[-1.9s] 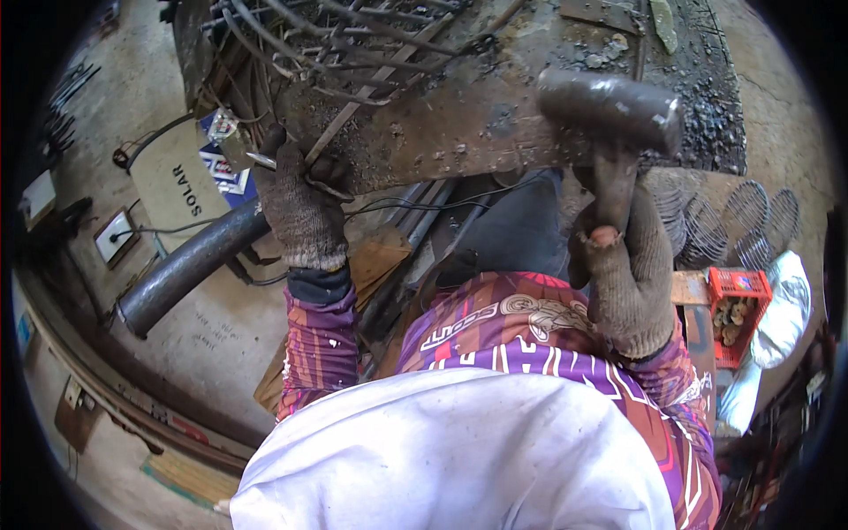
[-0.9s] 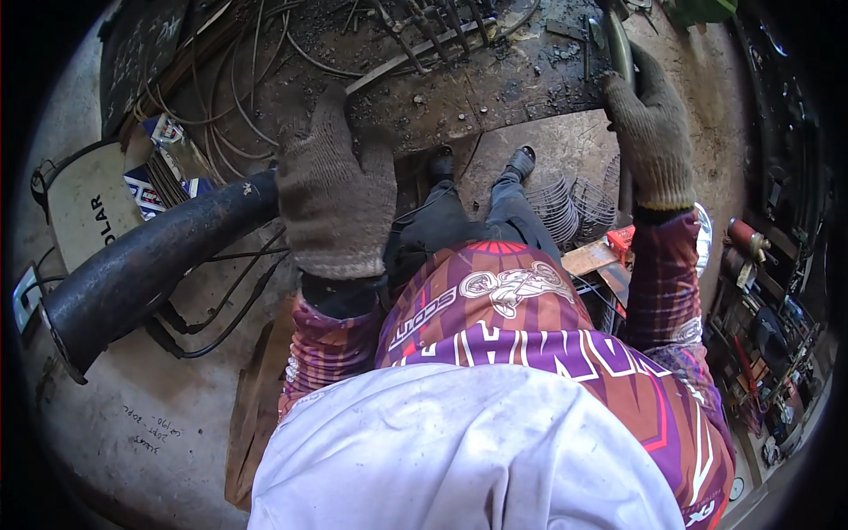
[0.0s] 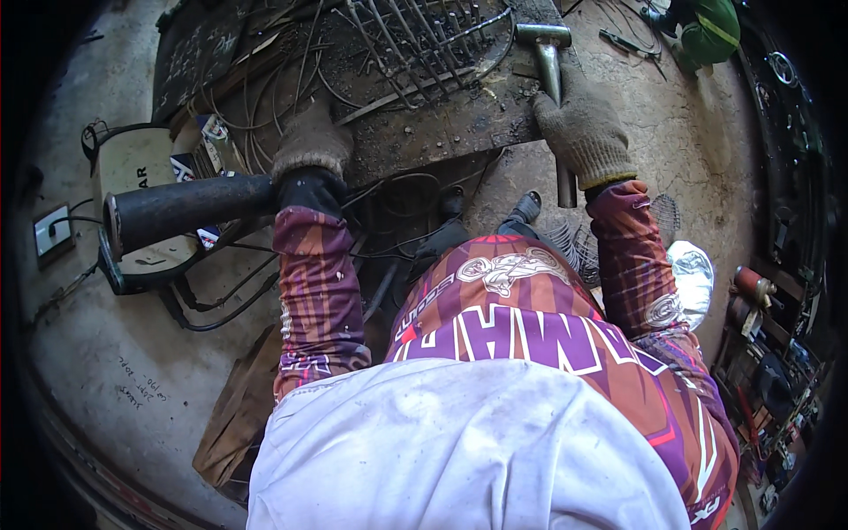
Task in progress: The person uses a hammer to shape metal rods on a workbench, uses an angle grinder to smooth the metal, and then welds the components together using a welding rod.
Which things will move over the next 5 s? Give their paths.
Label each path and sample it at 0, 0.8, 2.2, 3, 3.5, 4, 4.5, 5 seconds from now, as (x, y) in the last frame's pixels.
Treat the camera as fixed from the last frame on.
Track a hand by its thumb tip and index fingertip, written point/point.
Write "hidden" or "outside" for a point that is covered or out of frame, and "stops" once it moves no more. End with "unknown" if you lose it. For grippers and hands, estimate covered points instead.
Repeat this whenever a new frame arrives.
steel sledge hammer with metal handle: (553, 90) (547, 90) (541, 12) (538, 25) stops
T-shaped chipping hammer: (375, 106) (363, 107) (369, 134) stops
left hand: (339, 130)/(322, 106) (319, 136)/(277, 119) (355, 165)/(315, 150) (349, 160)/(314, 144) (338, 160)/(300, 148) (395, 133)/(370, 135) (433, 105)/(400, 107) (437, 111)/(413, 113)
right hand: (542, 94)/(557, 74) (532, 96)/(557, 81) (527, 16)/outside (567, 110)/(576, 70) (565, 127)/(570, 86) (567, 115)/(589, 73) (556, 111)/(578, 71) (552, 115)/(572, 71)

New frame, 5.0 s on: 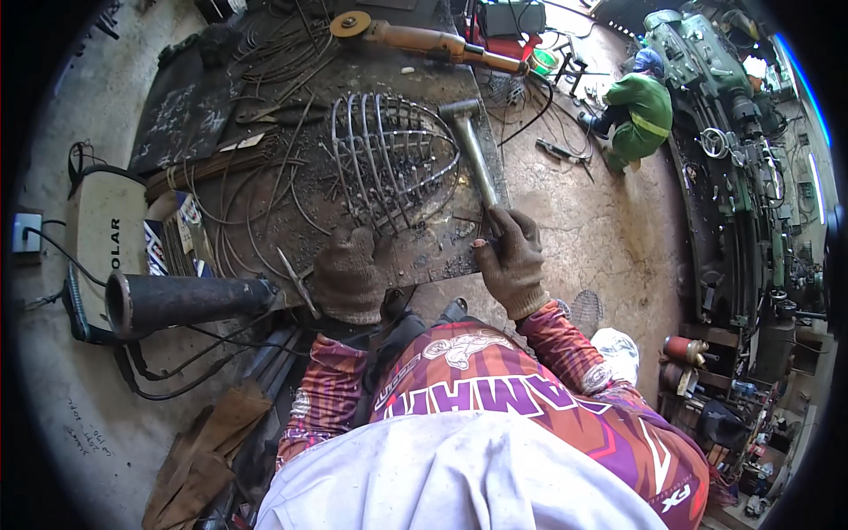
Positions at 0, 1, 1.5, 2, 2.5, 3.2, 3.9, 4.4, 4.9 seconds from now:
left hand: (388, 239)/(368, 240) (373, 264)/(386, 234) (373, 271)/(383, 258) (359, 277)/(370, 263) (354, 281)/(366, 270) (367, 258)/(353, 231) (481, 271)/(450, 264) (498, 252)/(474, 238) (443, 271)/(428, 269)
right hand: (479, 244)/(499, 207) (406, 274)/(402, 252) (414, 259)/(412, 239) (423, 268)/(423, 245) (433, 269)/(430, 247) (512, 192)/(506, 166) (576, 98)/(564, 83) (577, 105)/(569, 88) outside/(520, 1)

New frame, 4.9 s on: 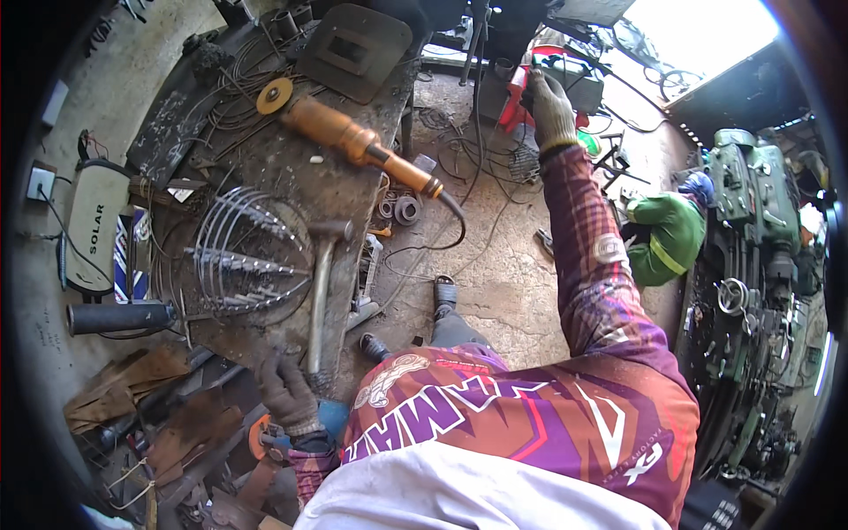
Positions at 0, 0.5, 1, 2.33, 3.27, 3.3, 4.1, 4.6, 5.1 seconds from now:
T-shaped chipping hammer: (195, 320) (195, 320) (195, 320) (195, 320) (222, 308) (222, 307) (218, 312) stops
welding electrode holder with rod: hidden hidden (502, 2) (503, 350) (353, 428) (352, 428) (339, 426) stops
left hand: (284, 363)/(276, 354) (269, 360)/(259, 355) (275, 365)/(264, 362) (213, 354)/(203, 342) (201, 318)/(198, 307) stops
right hand: (539, 70)/(532, 72) (471, 30)/(470, 30) (504, 11)/outside (499, 384)/(484, 363) (323, 451)/(340, 421) (321, 450)/(339, 420) (305, 443)/(328, 418) stops

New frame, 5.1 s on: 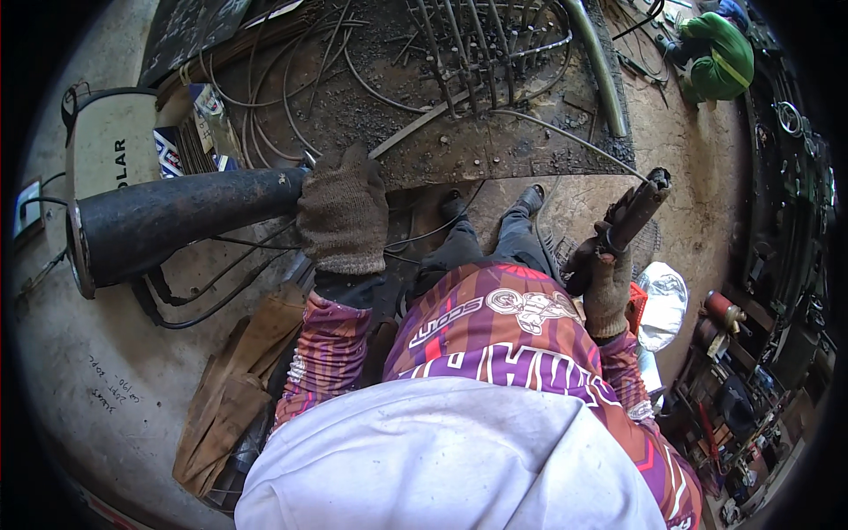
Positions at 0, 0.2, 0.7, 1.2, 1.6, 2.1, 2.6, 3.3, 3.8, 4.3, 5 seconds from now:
T-shaped chipping hammer: (401, 134) (403, 133) (405, 129) (403, 130) (401, 131) (402, 133) (403, 131) (407, 128) (404, 131) (394, 144) (460, 199)
welding electrode holder with rod: (633, 215) (634, 215) (625, 210) (619, 205) (617, 204) (631, 212) (644, 214) (670, 218) (669, 215) (677, 189) (685, 165)
left hand: (368, 165)/(358, 148) (370, 165)/(359, 146) (365, 166)/(356, 145) (367, 163)/(355, 145) (366, 164)/(354, 146) (366, 165)/(356, 147) (368, 163)/(356, 146) (367, 159)/(358, 145) (373, 171)/(360, 148) (356, 201)/(361, 170) (443, 282)/(436, 247)
right hand: (609, 255)/(597, 223) (608, 256)/(597, 224) (600, 252)/(589, 220) (595, 250)/(584, 219) (592, 248)/(581, 217) (606, 253)/(591, 218) (625, 258)/(602, 220) (652, 254)/(627, 216) (651, 248)/(628, 215) (664, 226)/(635, 194) (679, 206)/(642, 173)

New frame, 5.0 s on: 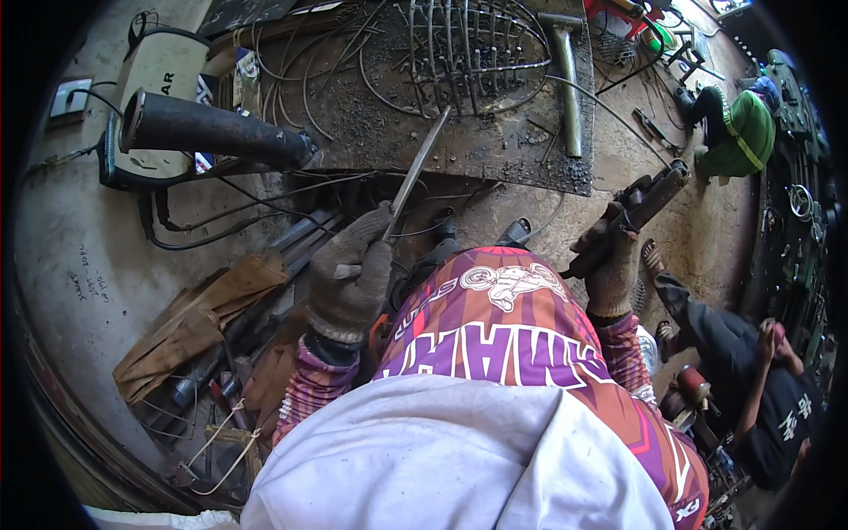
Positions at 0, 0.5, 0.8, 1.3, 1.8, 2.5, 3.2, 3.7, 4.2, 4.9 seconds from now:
T-shaped chipping hammer: (411, 179) (442, 167) (446, 167) (446, 151) (442, 147) (447, 147) (447, 159) (412, 200) (351, 165) (357, 139)
welding electrode holder with rod: (651, 199) (654, 198) (653, 192) (656, 194) (652, 189) (645, 183) (648, 185) (645, 192) (617, 218) (567, 260)
left hand: (383, 247)/(385, 219) (442, 222)/(436, 193) (454, 223)/(446, 194) (452, 210)/(436, 173) (444, 210)/(436, 173) (451, 210)/(447, 168) (459, 224)/(459, 191) (367, 276)/(382, 243) (331, 231)/(334, 195) (354, 181)/(366, 155)
right hand: (636, 235)/(608, 204) (640, 234)/(612, 203) (636, 230)/(610, 204) (640, 230)/(615, 203) (634, 229)/(609, 202) (627, 223)/(602, 198) (631, 224)/(606, 198) (628, 232)/(603, 201) (576, 248)/(581, 219) (536, 265)/(556, 250)

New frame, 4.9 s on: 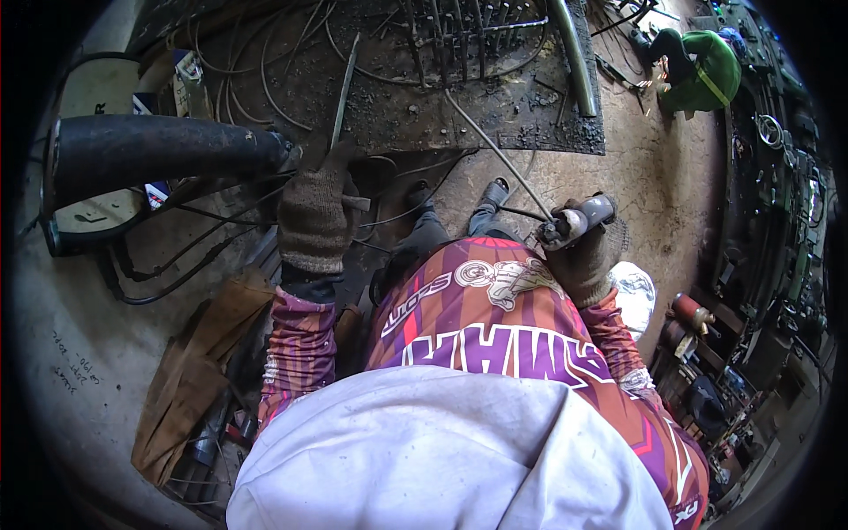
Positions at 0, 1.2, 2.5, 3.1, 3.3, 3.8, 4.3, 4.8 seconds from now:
right hand: (548, 230)/(564, 211) (541, 224)/(547, 218) (539, 238)/(549, 226) (539, 233)/(550, 210) (539, 230)/(553, 208) (534, 232)/(548, 213) stops

